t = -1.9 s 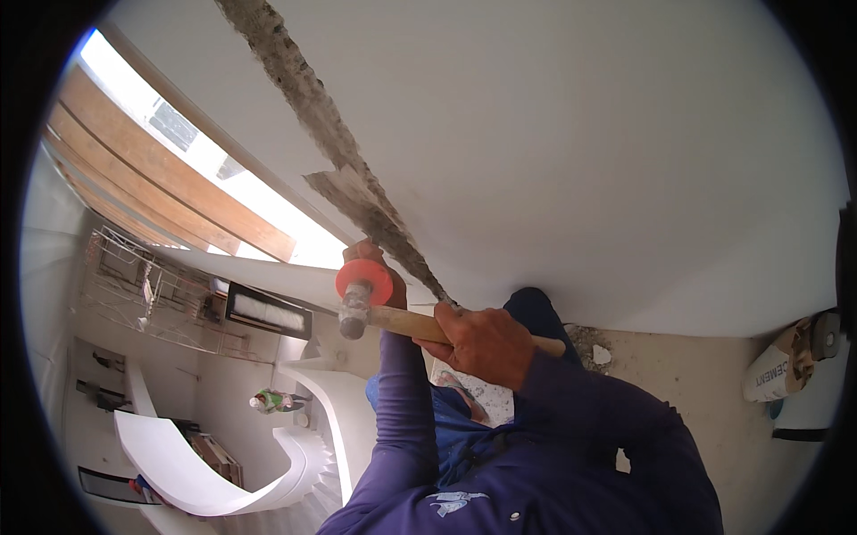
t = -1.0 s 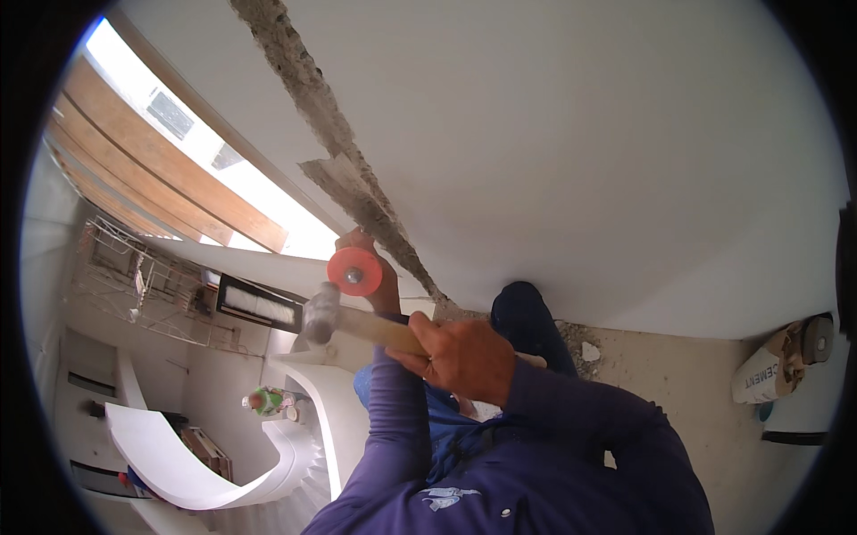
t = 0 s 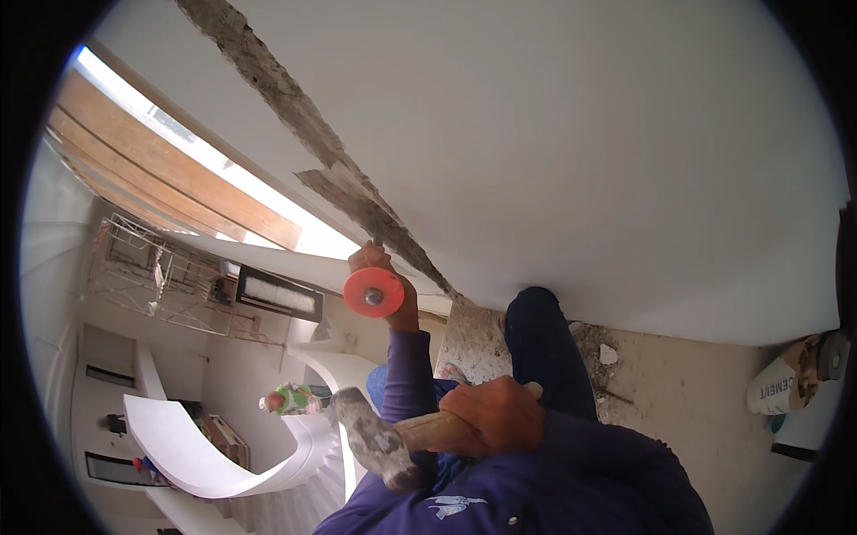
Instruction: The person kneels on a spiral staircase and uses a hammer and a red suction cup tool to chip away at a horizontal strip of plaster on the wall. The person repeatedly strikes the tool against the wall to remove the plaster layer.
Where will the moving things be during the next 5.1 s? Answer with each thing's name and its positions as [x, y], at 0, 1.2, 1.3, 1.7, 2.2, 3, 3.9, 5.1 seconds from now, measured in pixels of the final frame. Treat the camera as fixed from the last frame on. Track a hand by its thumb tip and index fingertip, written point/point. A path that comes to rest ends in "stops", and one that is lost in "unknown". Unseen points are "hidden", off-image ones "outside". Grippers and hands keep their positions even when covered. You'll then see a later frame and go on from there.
chisel with red hand guard: [374, 292] [406, 287] [398, 290] [382, 285] [375, 284] [362, 287] [360, 283] [370, 187]
wooden-handled ball-peen hammer: [431, 431] [471, 415] [449, 349] [426, 335] [412, 353] [382, 370] [371, 465] [532, 368]
left hand: [377, 250]/[384, 252] [394, 243]/[402, 255] [393, 247]/[402, 253] [371, 251]/[383, 249] [371, 250]/[380, 249] [368, 247]/[379, 248] [368, 243]/[373, 241] [387, 200]/[380, 186]
right hand: [434, 442]/[451, 408] [450, 389]/[468, 368] [452, 357]/[469, 340] [439, 371]/[456, 358] [424, 377]/[444, 366] [398, 391]/[426, 376] [390, 394]/[414, 378] [517, 389]/[530, 399]

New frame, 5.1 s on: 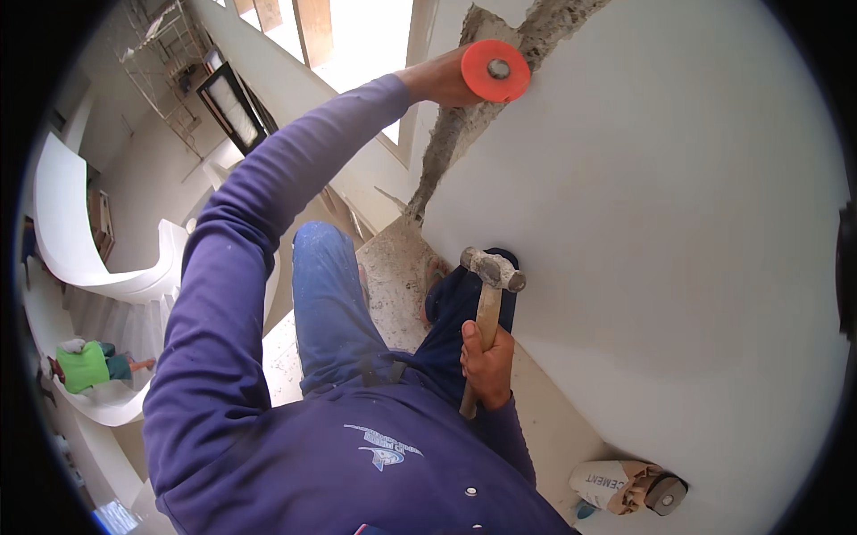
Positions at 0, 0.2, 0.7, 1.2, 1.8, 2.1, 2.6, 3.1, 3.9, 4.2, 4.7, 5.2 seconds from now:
chisel with red hand guard: [495, 71] [510, 83] [480, 77] [498, 79] [505, 80] [511, 80] [507, 67] [495, 91] [475, 60] [488, 61] [484, 58] [475, 52]
wooden-handled ball-peen hammer: [487, 314] [485, 315] [562, 242] [648, 288] [525, 162] [604, 211] [530, 151] [575, 190] [653, 232] [511, 125] [524, 108] [544, 107]
left hand: [499, 92]/[502, 78] [488, 104]/[496, 81] [486, 110]/[504, 84] [497, 110]/[517, 81] [507, 113]/[522, 89] [508, 109]/[523, 85] [501, 101]/[509, 75] [492, 112]/[499, 75] [490, 77]/[477, 59] [504, 77]/[493, 53] [507, 74]/[493, 52] [497, 70]/[483, 50]
right hand: [464, 324]/[465, 341] [465, 324]/[466, 340] [531, 268]/[520, 275] [557, 241]/[538, 245] [518, 187]/[523, 198] [531, 191]/[533, 200] [515, 172]/[521, 194] [541, 199]/[541, 232] [598, 269]/[565, 284] [500, 137]/[529, 163] [513, 114]/[543, 151] [527, 142]/[542, 172]

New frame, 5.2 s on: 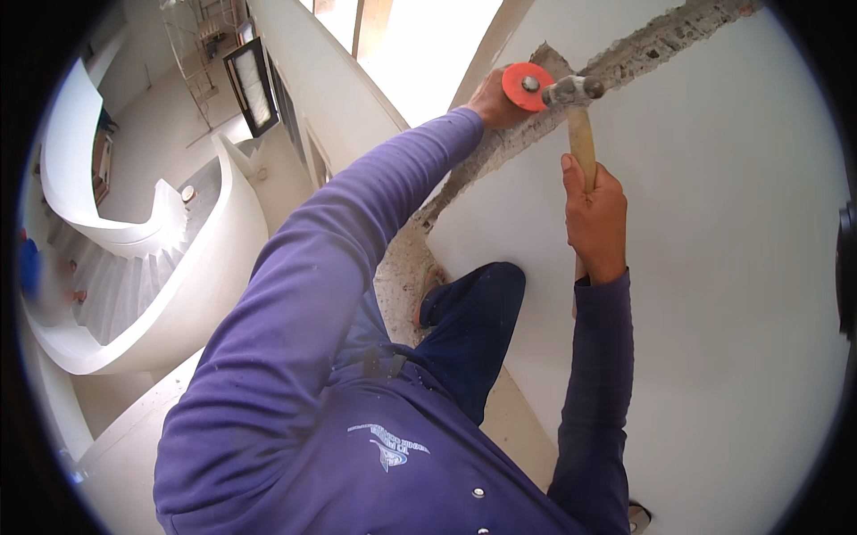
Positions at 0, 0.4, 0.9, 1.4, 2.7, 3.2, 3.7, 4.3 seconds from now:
chisel with red hand guard: [528, 87] [500, 103] [532, 90] [524, 86] [460, 132] [450, 178] [502, 90] [516, 98]
wooden-handled ball-peen hammer: [583, 142] [523, 303] [603, 250] [658, 129] [559, 214] [503, 298] [578, 250] [690, 170]
left hand: [542, 106]/[534, 86] [518, 107]/[507, 100] [539, 107]/[532, 90] [535, 102]/[529, 85] [482, 138]/[475, 135] [475, 174]/[467, 179] [520, 102]/[524, 89] [529, 111]/[529, 95]
right hand: [566, 165]/[571, 191] [513, 306]/[506, 326] [585, 266]/[563, 286] [615, 136]/[603, 158] [541, 231]/[540, 257] [491, 315]/[491, 319] [573, 279]/[561, 258] [655, 206]/[617, 190]

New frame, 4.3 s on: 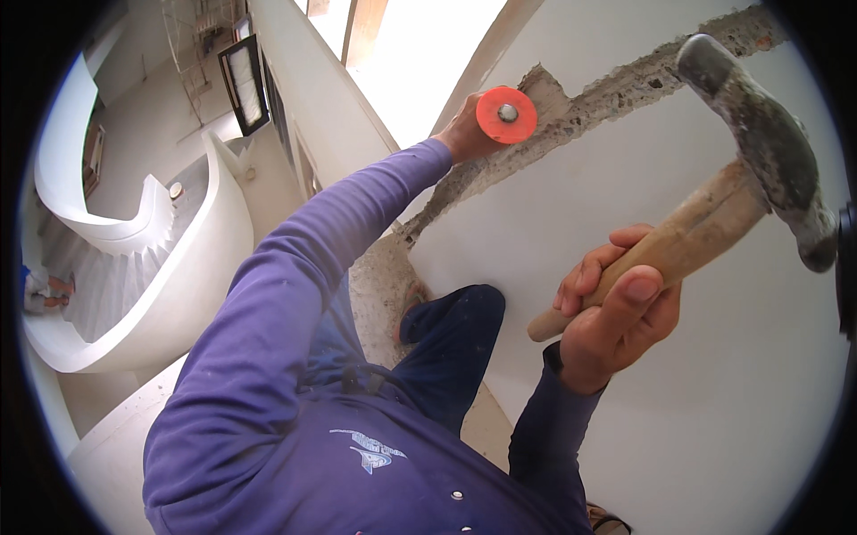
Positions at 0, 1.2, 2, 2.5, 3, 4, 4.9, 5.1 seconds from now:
chisel with red hand guard: [506, 115] [522, 114] [518, 114] [524, 117] [523, 114] [459, 176] [396, 286] [390, 302]
wooden-handled ball-peen hammer: [696, 227] [648, 182] [739, 179] [782, 246] [760, 275] [540, 247] [463, 334] [464, 330]
left hand: [519, 129]/[521, 112] [530, 131]/[527, 111] [527, 130]/[523, 107] [531, 136]/[527, 111] [529, 132]/[525, 112] [491, 167]/[488, 157] [417, 290]/[406, 289] [414, 306]/[405, 311]
right hand: [654, 273]/[611, 238] [597, 198]/[594, 212] [688, 199]/[644, 225] [737, 240]/[676, 244] [787, 270]/[720, 249] [521, 269]/[519, 292] [449, 343]/[448, 362] [451, 342]/[449, 362]

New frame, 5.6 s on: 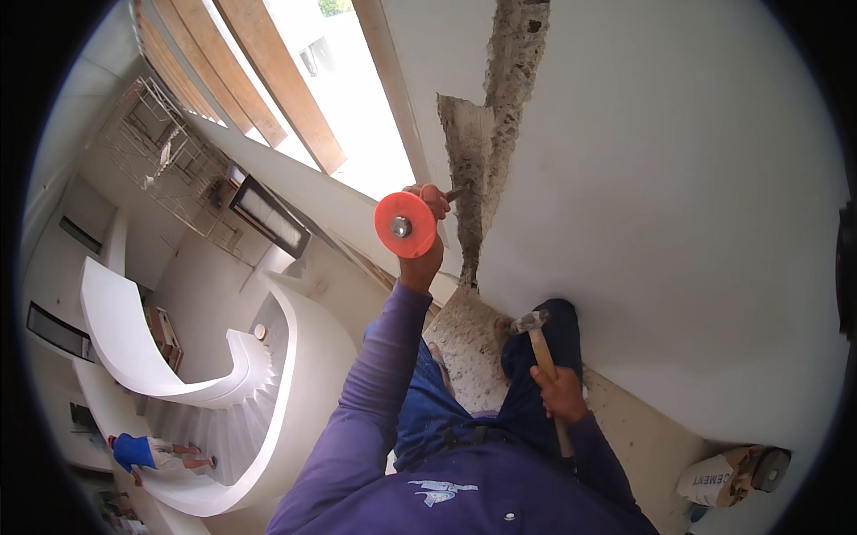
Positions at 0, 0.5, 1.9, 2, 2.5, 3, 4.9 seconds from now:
chisel with red hand guard: [406, 225] [432, 183] [468, 174] [471, 172] [483, 159] [492, 159] [431, 156]
wooden-handled ball-peen hammer: [544, 357] [544, 357] [625, 408] [520, 252] [502, 231] [515, 222] [444, 125]
left hand: [431, 192]/[433, 212] [459, 172]/[461, 176] [480, 182]/[468, 168] [494, 179]/[484, 162] [509, 173]/[498, 156] [508, 170]/[498, 156] [454, 151]/[452, 149]
right hand: [534, 370]/[540, 388] [536, 368]/[543, 382] [501, 390]/[534, 352] [517, 285]/[549, 283] [532, 272]/[564, 267] [538, 259]/[564, 256] [465, 189]/[508, 186]

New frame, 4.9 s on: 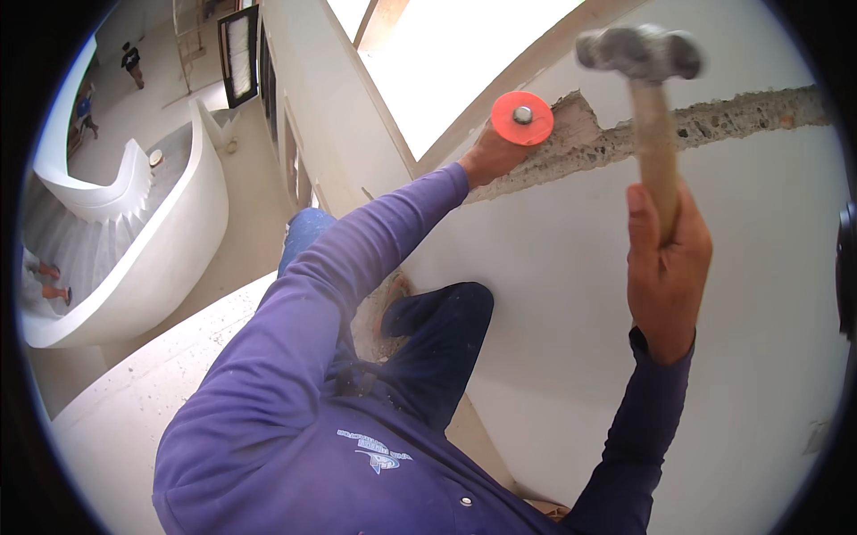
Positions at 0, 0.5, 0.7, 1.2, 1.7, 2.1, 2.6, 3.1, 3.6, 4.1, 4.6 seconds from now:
chisel with red hand guard: [522, 118] [519, 136] [530, 150] [526, 136] [521, 129] [533, 130] [531, 130] [507, 136] [521, 145] [534, 136] [532, 137]
wooden-handled ball-peen hammer: [656, 150] [660, 159] [569, 182] [586, 163] [602, 115] [604, 137] [636, 143] [624, 110] [648, 124] [643, 160] [574, 162]
left hand: [544, 132]/[541, 128] [544, 149]/[537, 144] [545, 172]/[554, 151] [543, 157]/[550, 141] [536, 147]/[539, 130] [549, 154]/[548, 131] [547, 146]/[547, 133] [526, 143]/[524, 141] [532, 163]/[537, 147] [546, 157]/[545, 142] [549, 159]/[548, 136]
right hand: [636, 193]/[643, 212] [627, 209]/[639, 213] [580, 209]/[600, 208] [591, 203]/[614, 208] [593, 159]/[616, 172] [609, 167]/[633, 187] [617, 185]/[632, 199] [590, 170]/[618, 184] [580, 164]/[609, 174] [607, 185]/[624, 194] [587, 184]/[608, 199]

